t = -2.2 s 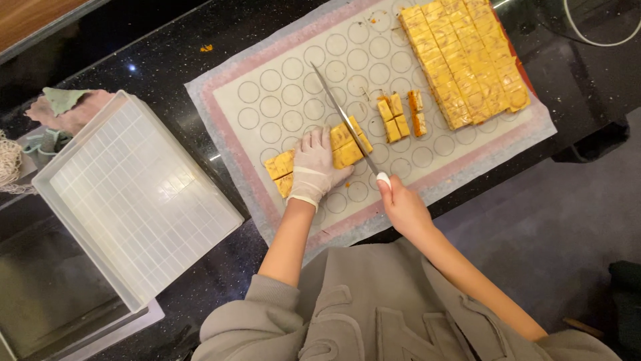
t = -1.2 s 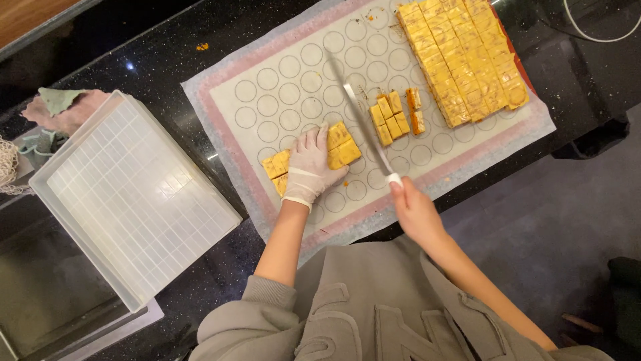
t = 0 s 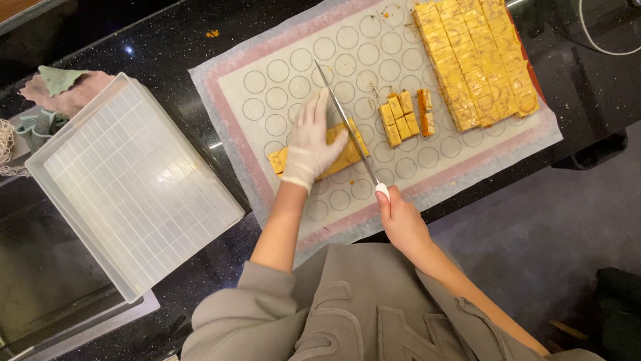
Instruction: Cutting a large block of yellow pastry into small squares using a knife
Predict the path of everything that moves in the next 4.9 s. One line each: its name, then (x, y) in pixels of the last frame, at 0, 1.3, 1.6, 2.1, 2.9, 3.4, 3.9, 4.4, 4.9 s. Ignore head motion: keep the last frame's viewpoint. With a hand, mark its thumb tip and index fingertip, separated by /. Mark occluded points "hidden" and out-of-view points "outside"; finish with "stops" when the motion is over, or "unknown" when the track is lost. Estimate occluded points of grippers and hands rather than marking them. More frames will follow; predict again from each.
long knife with white handle: (354, 135) (353, 134) (353, 134) (350, 132) (348, 131) (342, 116) (339, 113) (348, 136) (383, 134)
left hand: (344, 133)/(326, 90) (351, 156)/(321, 96) (349, 172)/(328, 125) stops
right hand: (380, 193)/(384, 204) (378, 190)/(382, 205) (380, 188)/(384, 205) (377, 187)/(383, 200) (373, 184)/(380, 196) (361, 167)/(368, 180) (361, 161)/(368, 176) (373, 191)/(378, 201) (405, 187)/(406, 201)

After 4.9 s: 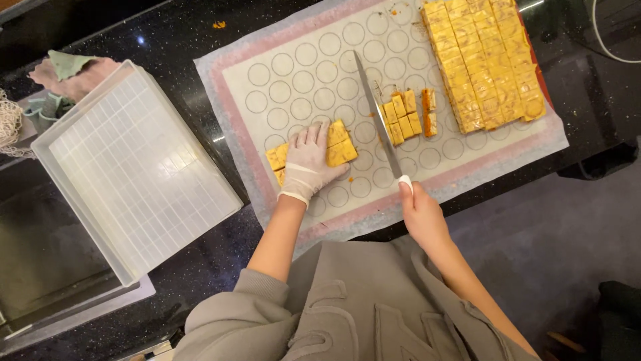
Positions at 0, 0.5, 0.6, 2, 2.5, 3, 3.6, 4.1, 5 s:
long knife with white handle: (384, 130) (360, 141) (360, 141) (361, 148) (355, 142) (354, 139) (351, 139) (361, 160) (370, 150)
left hand: (345, 170)/(326, 122) (349, 171)/(327, 124) (349, 170)/(329, 122) (348, 104)/(348, 76) (351, 145)/(320, 86) (349, 170)/(330, 121) (346, 171)/(329, 122) (346, 171)/(327, 121) (344, 171)/(322, 126)
right hand: (402, 185)/(404, 199) (385, 200)/(389, 210) (386, 200)/(390, 209) (385, 197)/(392, 212) (380, 195)/(384, 208) (380, 205)/(380, 174) (375, 205)/(378, 173) (389, 224)/(389, 190) (390, 218)/(394, 185)

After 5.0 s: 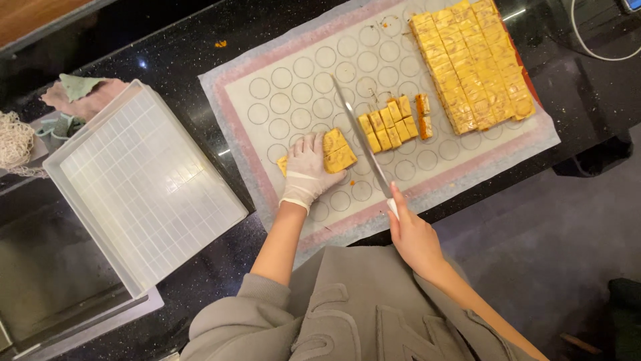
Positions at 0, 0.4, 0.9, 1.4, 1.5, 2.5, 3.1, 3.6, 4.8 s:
long knife with white handle: (368, 152) (349, 154) (346, 154) (333, 134) (341, 150) (339, 145) (328, 126) (364, 163) (353, 162)
right hand: (391, 217)/(393, 185) (379, 218)/(376, 186) (374, 220)/(372, 187) (357, 196)/(355, 164) (367, 213)/(365, 178) (362, 205)/(360, 172) (353, 187)/(350, 155) (386, 223)/(386, 189) (379, 224)/(377, 192)

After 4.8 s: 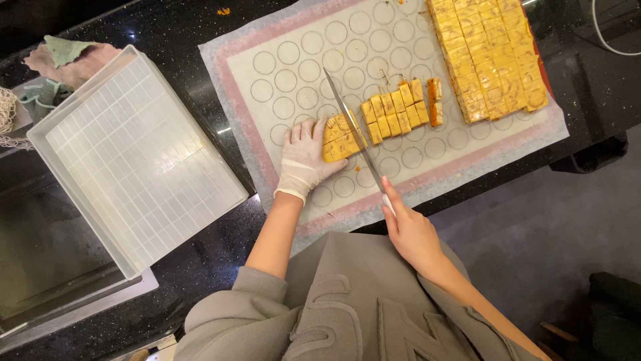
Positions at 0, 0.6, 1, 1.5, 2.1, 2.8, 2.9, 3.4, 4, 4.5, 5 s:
long knife with white handle: (362, 146) (343, 111) (355, 136) (353, 133) (341, 106) (350, 130) (363, 153) (352, 142) (351, 145) (349, 146) (331, 118)
right hand: (385, 212)/(384, 179) (366, 177)/(363, 143) (378, 205)/(374, 169) (375, 200)/(373, 166) (360, 169)/(357, 136) (372, 192)/(366, 157) (387, 213)/(383, 179) (380, 208)/(377, 173) (379, 211)/(376, 177) (376, 213)/(373, 179) (358, 182)/(351, 148)

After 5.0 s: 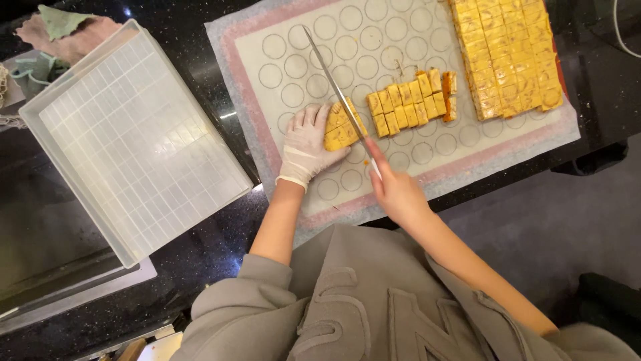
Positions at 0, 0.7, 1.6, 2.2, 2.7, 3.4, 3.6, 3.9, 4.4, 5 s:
long knife with white handle: (346, 107) (335, 86) (341, 102) (363, 145) (364, 148) (361, 143) (344, 103) (370, 130) (365, 133) (359, 134)
right hand: (370, 175)/(365, 139) (360, 154)/(357, 120) (368, 170)/(363, 137) (388, 210)/(381, 173) (388, 211)/(383, 174) (384, 207)/(379, 171) (362, 164)/(359, 127) (389, 197)/(389, 160) (387, 200)/(385, 164) (381, 201)/(378, 166)

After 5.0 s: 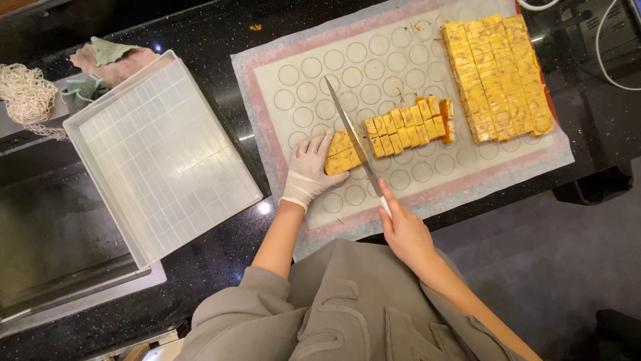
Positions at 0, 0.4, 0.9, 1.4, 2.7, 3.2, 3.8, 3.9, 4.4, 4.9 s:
long knife with white handle: (361, 150) (357, 149) (341, 118) (343, 119) (347, 123) (351, 134) (358, 151) (350, 141) stops
right hand: (381, 212)/(378, 180) (380, 213)/(377, 180) (361, 181)/(358, 148) (360, 181)/(356, 148) (363, 182)/(359, 148) (368, 196)/(365, 161) (377, 212)/(373, 177) (368, 199)/(365, 165) stops

